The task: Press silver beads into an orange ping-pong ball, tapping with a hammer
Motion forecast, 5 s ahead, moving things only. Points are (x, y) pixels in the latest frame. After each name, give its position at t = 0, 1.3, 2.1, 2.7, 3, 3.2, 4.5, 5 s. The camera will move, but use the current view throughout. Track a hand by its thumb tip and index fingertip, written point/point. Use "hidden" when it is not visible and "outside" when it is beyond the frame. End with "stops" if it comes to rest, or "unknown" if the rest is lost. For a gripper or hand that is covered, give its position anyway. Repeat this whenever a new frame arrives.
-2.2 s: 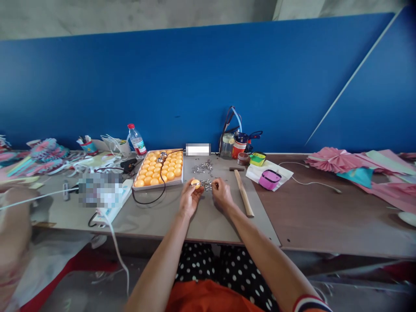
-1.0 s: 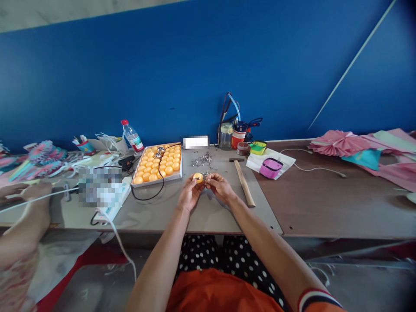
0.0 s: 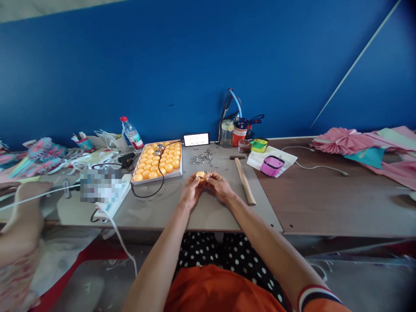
orange ping-pong ball with silver beads: (201, 176) (202, 177) (192, 174) (193, 175) (194, 176) (194, 175) (201, 176) (201, 176)
right hand: (206, 178)/(207, 178) (205, 178)/(208, 179) (211, 178)/(208, 175) (218, 171)/(215, 172) (215, 173)/(213, 176) (213, 173)/(212, 177) (206, 179)/(208, 178) (206, 179)/(208, 179)

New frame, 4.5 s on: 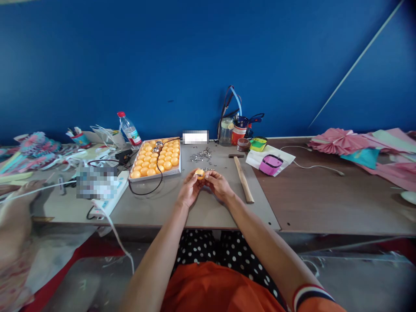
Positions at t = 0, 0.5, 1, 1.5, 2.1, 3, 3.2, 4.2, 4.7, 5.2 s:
right hand: (205, 177)/(207, 176) (205, 177)/(207, 177) (205, 176)/(207, 177) (210, 172)/(211, 173) (216, 179)/(212, 175) (212, 172)/(213, 173) (212, 172)/(214, 173) (206, 177)/(207, 177) stops

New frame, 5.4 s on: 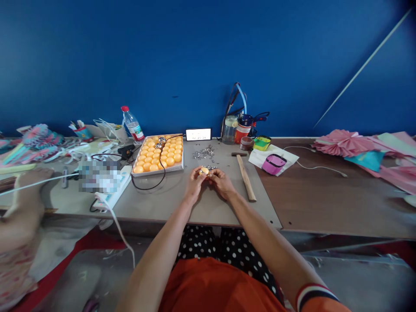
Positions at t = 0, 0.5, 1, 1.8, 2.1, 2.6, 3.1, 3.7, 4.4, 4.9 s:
orange ping-pong ball with silver beads: (204, 172) (203, 172) (196, 171) (196, 171) (198, 170) (198, 171) (197, 170) (194, 170) (197, 169) (203, 172)
left hand: (206, 174)/(202, 168) (203, 171)/(201, 167) (195, 168)/(197, 169) (194, 169)/(198, 168) (196, 169)/(199, 168) (197, 170)/(200, 169) (195, 169)/(199, 168) (190, 167)/(198, 167) (194, 169)/(199, 169) (204, 173)/(202, 169)

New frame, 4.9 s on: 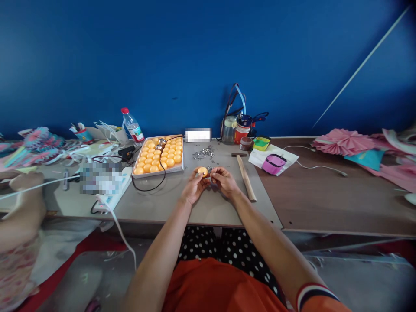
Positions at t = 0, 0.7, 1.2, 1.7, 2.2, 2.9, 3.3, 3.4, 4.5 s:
orange ping-pong ball with silver beads: (203, 172) (204, 172) (204, 173) (205, 173) (205, 173) (195, 169) (196, 170) (196, 170) (203, 172)
left hand: (204, 173)/(202, 170) (208, 175)/(204, 170) (208, 175)/(203, 169) (208, 175)/(204, 170) (208, 176)/(203, 171) (195, 169)/(194, 169) (196, 169)/(195, 169) (197, 170)/(195, 169) (203, 172)/(205, 169)

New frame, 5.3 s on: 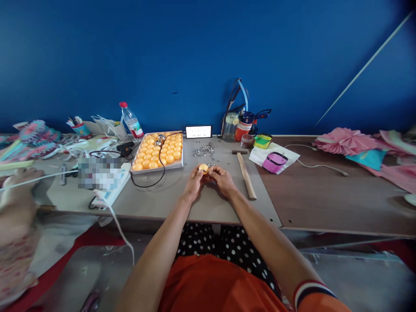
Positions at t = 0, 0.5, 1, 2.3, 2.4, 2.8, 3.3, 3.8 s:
right hand: (209, 172)/(210, 173) (209, 173)/(211, 172) (210, 170)/(214, 171) (220, 171)/(216, 169) (221, 170)/(217, 169) (212, 170)/(211, 170) (209, 173)/(210, 172) (208, 173)/(208, 173)

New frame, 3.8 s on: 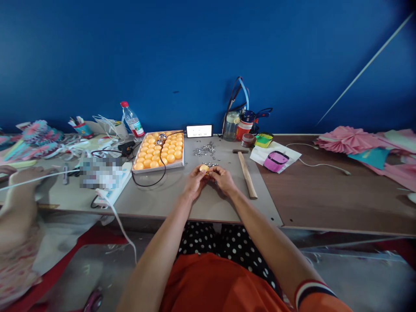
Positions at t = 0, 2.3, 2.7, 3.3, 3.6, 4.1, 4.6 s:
right hand: (209, 172)/(209, 172) (210, 173)/(211, 174) (210, 172)/(214, 170) (220, 165)/(221, 163) (216, 169)/(215, 167) (216, 175)/(216, 167) (214, 176)/(212, 167)

